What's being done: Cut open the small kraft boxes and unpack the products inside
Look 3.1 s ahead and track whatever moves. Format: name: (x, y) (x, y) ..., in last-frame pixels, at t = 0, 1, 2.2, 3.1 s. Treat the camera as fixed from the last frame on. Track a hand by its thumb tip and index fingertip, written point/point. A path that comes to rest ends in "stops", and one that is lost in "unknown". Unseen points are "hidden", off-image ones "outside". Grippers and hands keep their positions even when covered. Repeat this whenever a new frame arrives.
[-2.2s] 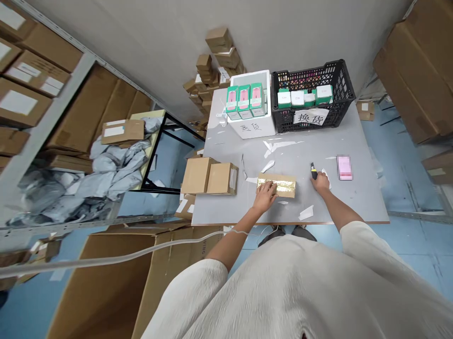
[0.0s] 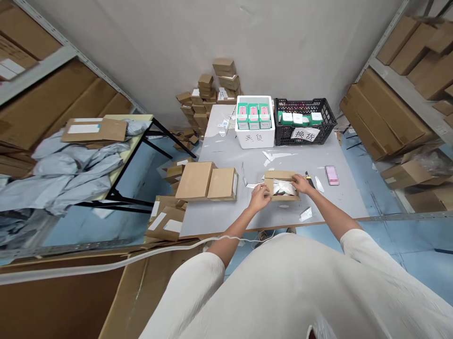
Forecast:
small taped kraft box: (281, 187) (278, 188) (272, 187) hidden
green and white product box: hidden (268, 188) (262, 189) (274, 177)
left hand: (268, 196)/(269, 193) (266, 200)/(266, 176) (262, 200)/(260, 174) unknown
right hand: (292, 182)/(291, 179) (289, 184)/(288, 178) (263, 196)/(260, 183) (277, 181)/(277, 165)

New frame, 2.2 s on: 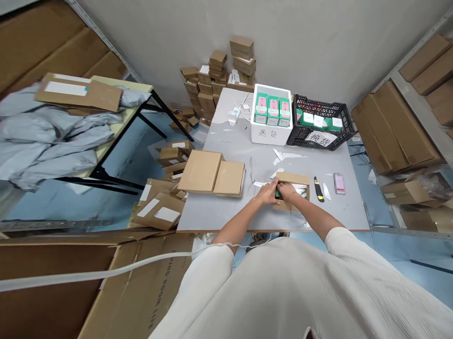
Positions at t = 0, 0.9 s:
green and white product box: (280, 192) (301, 185)
right hand: (280, 200)/(276, 185) (303, 189)/(305, 171)

